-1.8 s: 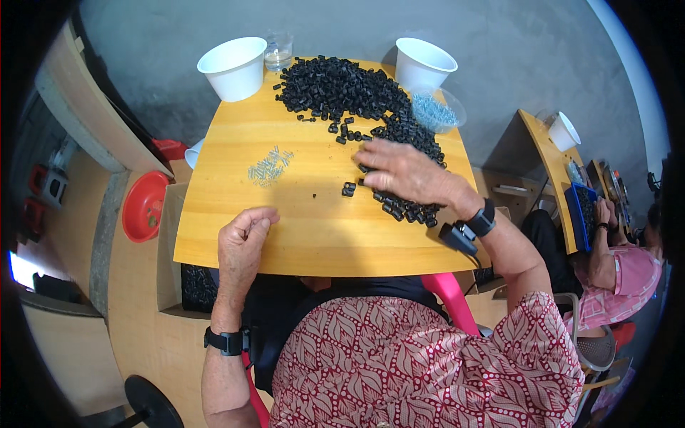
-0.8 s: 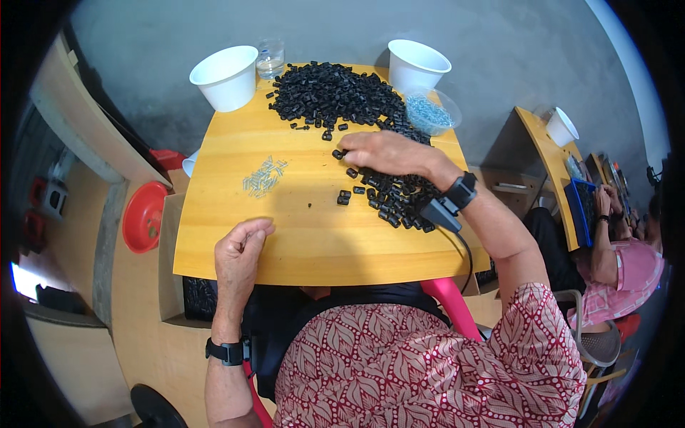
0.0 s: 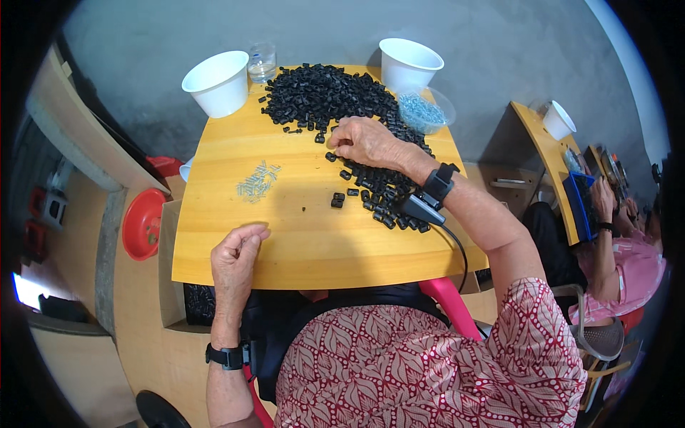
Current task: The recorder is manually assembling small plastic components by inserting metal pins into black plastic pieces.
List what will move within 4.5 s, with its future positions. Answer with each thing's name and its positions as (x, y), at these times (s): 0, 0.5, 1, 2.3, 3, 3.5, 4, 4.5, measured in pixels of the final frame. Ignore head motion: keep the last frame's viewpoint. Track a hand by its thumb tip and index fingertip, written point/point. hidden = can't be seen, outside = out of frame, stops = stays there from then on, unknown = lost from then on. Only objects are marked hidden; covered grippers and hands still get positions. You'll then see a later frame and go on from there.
small heap of black plastic pieces: (390, 184) (390, 184) (390, 184) (390, 184) (390, 184) (387, 187) (394, 187) (408, 167)
right hand: (339, 149)/(340, 149) (334, 153)/(335, 152) (332, 157)/(333, 157) (368, 124)/(371, 124) (320, 165)/(321, 166) (366, 152)/(365, 130) (374, 177)/(375, 149) (329, 192)/(333, 156)

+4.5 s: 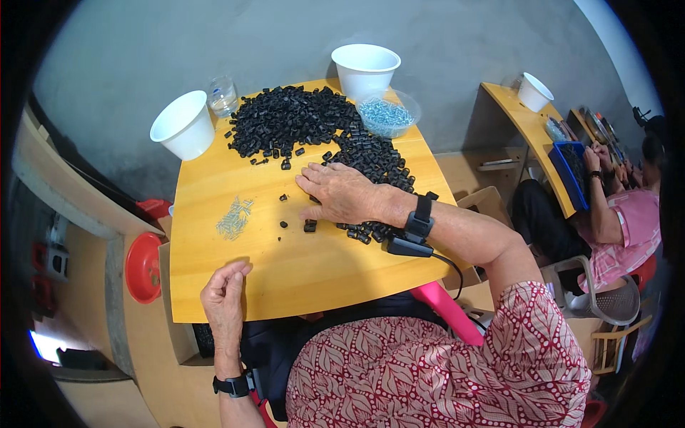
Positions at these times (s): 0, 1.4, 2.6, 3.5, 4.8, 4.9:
small heap of black plastic pieces: (372, 180) (367, 181) (369, 194) (369, 194) (371, 178) (372, 176)
right hand: (305, 216)/(305, 179) (344, 247)/(332, 210) (358, 154)/(359, 148) (347, 163)/(346, 160) (339, 228)/(337, 184) (336, 241)/(330, 197)

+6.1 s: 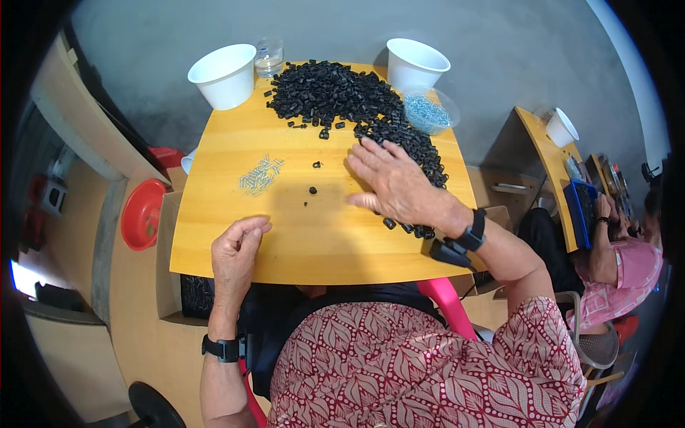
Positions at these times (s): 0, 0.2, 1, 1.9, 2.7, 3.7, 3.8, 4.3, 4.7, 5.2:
small heap of black plastic pieces: (412, 166) (409, 162) (355, 184) stops
black plastic barrel piece: hidden hidden hidden hidden (351, 164) (299, 228) (301, 226) (302, 228) (297, 242) (288, 240)
left hand: (257, 229)/(264, 221) (259, 229)/(264, 221) (254, 214)/(260, 203) (254, 219)/(259, 208) (277, 222)/(282, 211) (303, 236)/(307, 222) (303, 235)/(307, 223) (308, 238)/(311, 228) (301, 251)/(307, 243) (287, 248)/(288, 239)
right hand: (353, 199)/(358, 157) (360, 205)/(359, 164) (297, 159)/(293, 153) (380, 163)/(377, 156) (358, 162)/(352, 160) (314, 240)/(300, 224) (315, 239)/(301, 224) (317, 243)/(307, 229) (307, 255)/(299, 242) (285, 150)/(279, 144)

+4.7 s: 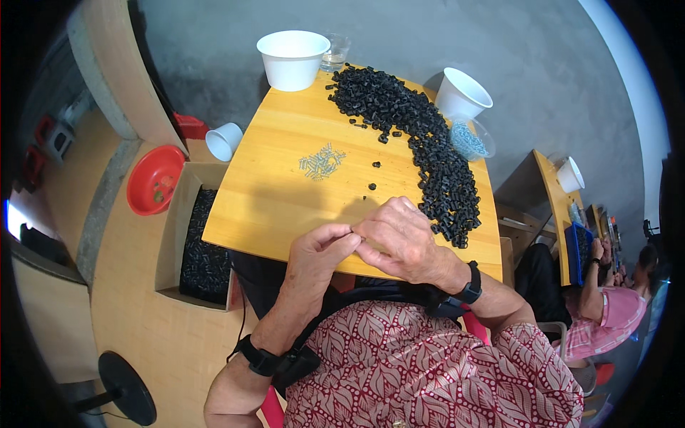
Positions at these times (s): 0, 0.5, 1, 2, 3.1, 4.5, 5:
small black plastic plunger cap: (372, 186) (372, 186) (372, 186) hidden hidden (378, 211) (359, 229)
black plastic barrel piece: (354, 231) (344, 228) (339, 227) (339, 225) (333, 223) (340, 227) (347, 226)
small metal spring pin: hidden hidden (333, 146) (348, 221) hidden hidden hidden
left hand: (357, 240)/(360, 235) (342, 236)/(343, 227) (340, 235)/(341, 227) (339, 234)/(335, 221) (332, 230)/(332, 221) (342, 233)/(341, 224) (348, 235)/(346, 221)
right hand: (361, 245)/(361, 231) (350, 144)/(343, 137) (339, 144)/(334, 141) (363, 222)/(368, 216) (375, 208)/(365, 195) (379, 216)/(378, 209) (355, 240)/(361, 227)

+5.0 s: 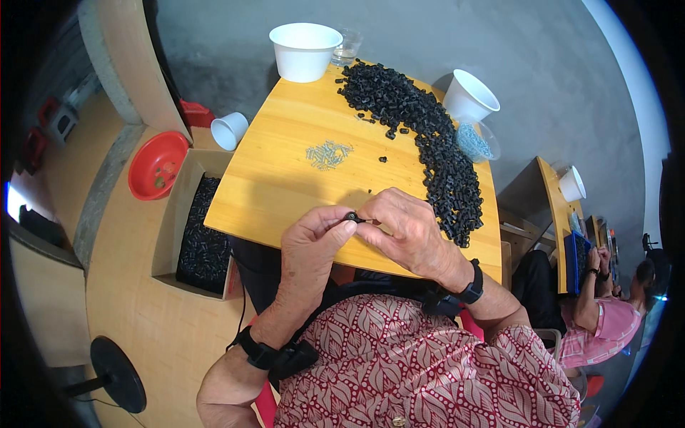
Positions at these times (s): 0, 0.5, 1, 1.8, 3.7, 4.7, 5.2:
black plastic barrel piece: (351, 217) (350, 216) (357, 217) (364, 223) (360, 220) (359, 224) (361, 226)
left hand: (351, 226)/(350, 212) (354, 225)/(351, 212) (356, 226)/(356, 214) (362, 230)/(362, 217) (358, 226)/(358, 215) (360, 230)/(364, 228) (360, 232)/(363, 231)
right hand: (358, 231)/(366, 218) (366, 231)/(365, 214) (373, 230)/(372, 220) (378, 225)/(378, 215) (361, 235)/(368, 213) (360, 236)/(372, 220) (362, 240)/(373, 224)

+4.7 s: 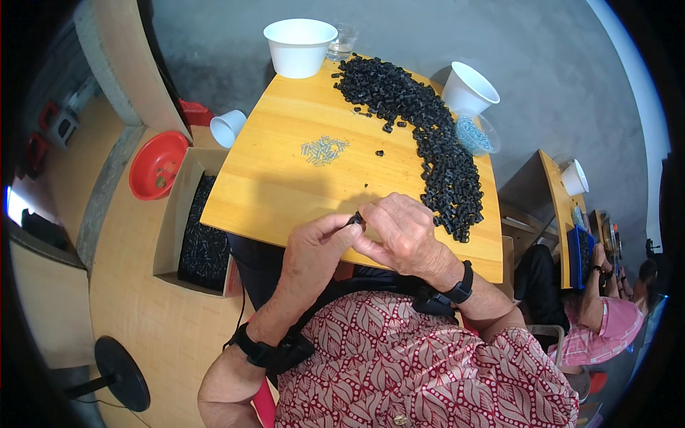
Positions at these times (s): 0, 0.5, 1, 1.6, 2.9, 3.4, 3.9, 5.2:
black plastic barrel piece: (355, 219) (357, 222) (355, 217) (177, 193) hidden hidden hidden hidden
black plastic barrel piece: (387, 127) (387, 127) (387, 127) (387, 127) (391, 128) (391, 144) (347, 196) (297, 179)
left hand: (356, 225)/(361, 224) (356, 228)/(360, 226) (352, 227)/(355, 222) (177, 199)/(177, 194) (370, 227)/(375, 222) (355, 218)/(359, 214) (349, 205)/(351, 192) (304, 186)/(305, 180)
right hand: (356, 232)/(369, 216) (358, 236)/(369, 219) (356, 230)/(373, 225) (397, 146)/(398, 142) (394, 126)/(391, 125) (393, 147)/(393, 144) (360, 204)/(355, 189) (343, 163)/(338, 156)

